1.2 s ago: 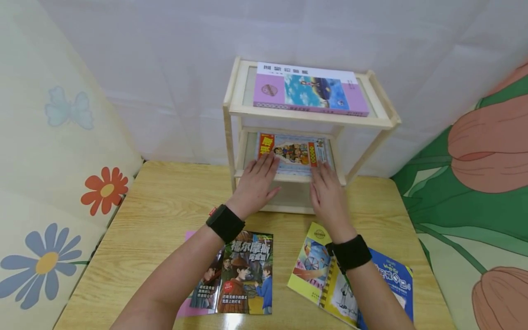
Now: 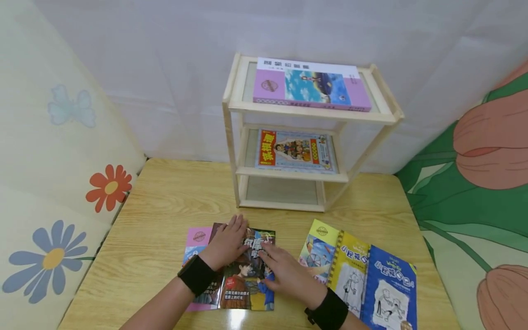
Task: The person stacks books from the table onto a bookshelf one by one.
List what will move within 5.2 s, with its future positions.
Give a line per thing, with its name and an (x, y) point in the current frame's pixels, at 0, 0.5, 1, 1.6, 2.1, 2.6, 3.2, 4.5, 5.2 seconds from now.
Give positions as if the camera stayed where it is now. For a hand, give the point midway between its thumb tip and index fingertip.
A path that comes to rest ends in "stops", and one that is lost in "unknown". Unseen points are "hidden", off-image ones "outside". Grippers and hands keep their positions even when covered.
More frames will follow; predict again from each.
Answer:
dark green illustrated detective book: (248, 270) (248, 270) (248, 270) (248, 268) (252, 260) (264, 243) (273, 238) (275, 242) (276, 237)
left hand: (240, 235) (238, 238) (238, 238) (239, 238) (241, 235) (239, 239) (245, 244) (248, 236) (255, 236)
right hand: (252, 270) (240, 291) (237, 292) (238, 293) (249, 285) (278, 248) (292, 245) (287, 251) (288, 250)

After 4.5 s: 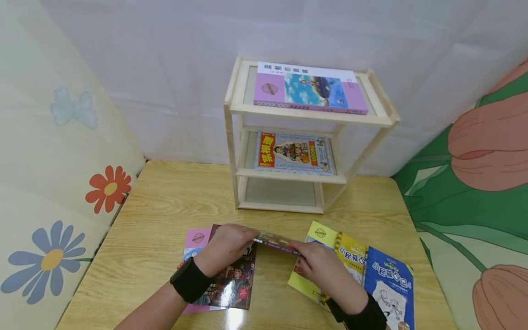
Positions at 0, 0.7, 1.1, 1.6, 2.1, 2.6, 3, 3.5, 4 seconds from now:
dark green illustrated detective book: (275, 242) (276, 238) (285, 228) (298, 197) (301, 179) (301, 168) (296, 173) (295, 167) (294, 157)
left hand: (248, 237) (254, 236) (262, 227) (273, 206) (276, 192) (275, 180) (269, 183) (272, 183) (271, 173)
right hand: (287, 252) (287, 251) (304, 232) (323, 209) (322, 191) (321, 181) (312, 183) (300, 182) (300, 172)

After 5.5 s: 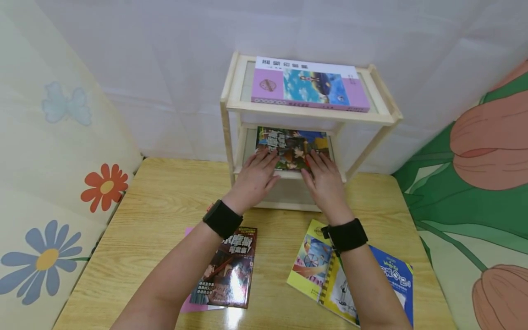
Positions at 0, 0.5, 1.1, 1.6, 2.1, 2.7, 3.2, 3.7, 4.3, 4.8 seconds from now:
dark red illustrated detective book: (224, 266) (224, 266) (224, 266) (224, 266) (224, 266) (224, 266) (224, 266) (224, 263) (239, 259) (252, 251)

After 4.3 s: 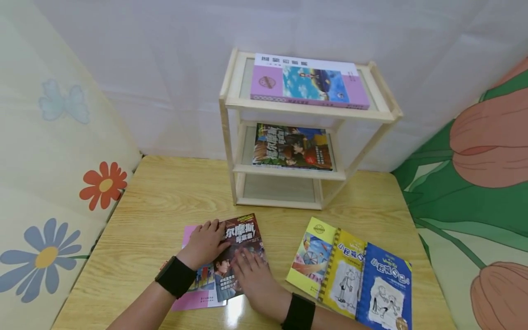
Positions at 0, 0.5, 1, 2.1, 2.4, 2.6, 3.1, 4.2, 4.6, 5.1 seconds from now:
dark red illustrated detective book: (238, 257) (251, 249) (255, 247) (266, 238) (266, 233) (269, 230) (286, 210) (291, 172) (292, 168) (291, 165)
left hand: (218, 234) (218, 236) (229, 234) (235, 231) (240, 230) (244, 229) (259, 210) (268, 176) (267, 173) (276, 181)
right hand: (225, 277) (242, 259) (256, 253) (279, 254) (284, 246) (287, 243) (314, 217) (310, 184) (296, 188) (296, 181)

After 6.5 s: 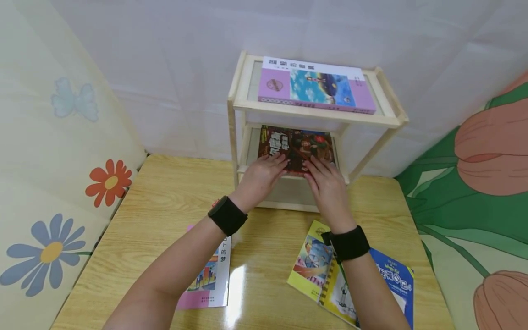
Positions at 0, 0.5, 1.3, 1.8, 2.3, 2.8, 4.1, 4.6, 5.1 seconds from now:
left hand: (281, 166) (280, 162) (280, 161) (281, 164) (281, 166) (280, 166) (212, 239) (200, 246) (200, 246)
right hand: (299, 169) (298, 164) (299, 163) (299, 163) (300, 164) (290, 189) (258, 262) (255, 268) (217, 298)

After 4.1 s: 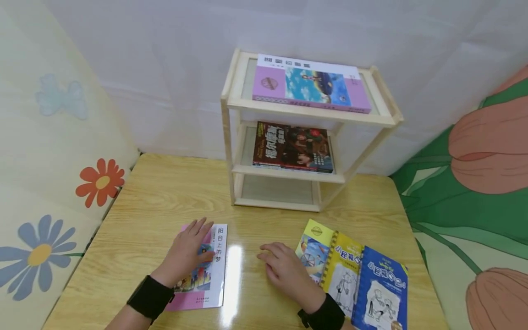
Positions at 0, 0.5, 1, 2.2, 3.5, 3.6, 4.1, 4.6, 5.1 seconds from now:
pink and white book with colorful cover picture: (199, 267) (199, 267) (199, 268) (215, 266) (243, 259) (244, 259) (249, 254) (251, 242) (267, 229)
left hand: (206, 239) (195, 247) (194, 247) (195, 247) (206, 248) (207, 248) (215, 249) (221, 239) (236, 227)
right hand: (253, 263) (250, 268) (212, 299) (224, 276) (256, 263) (257, 262) (262, 256) (268, 256) (284, 237)

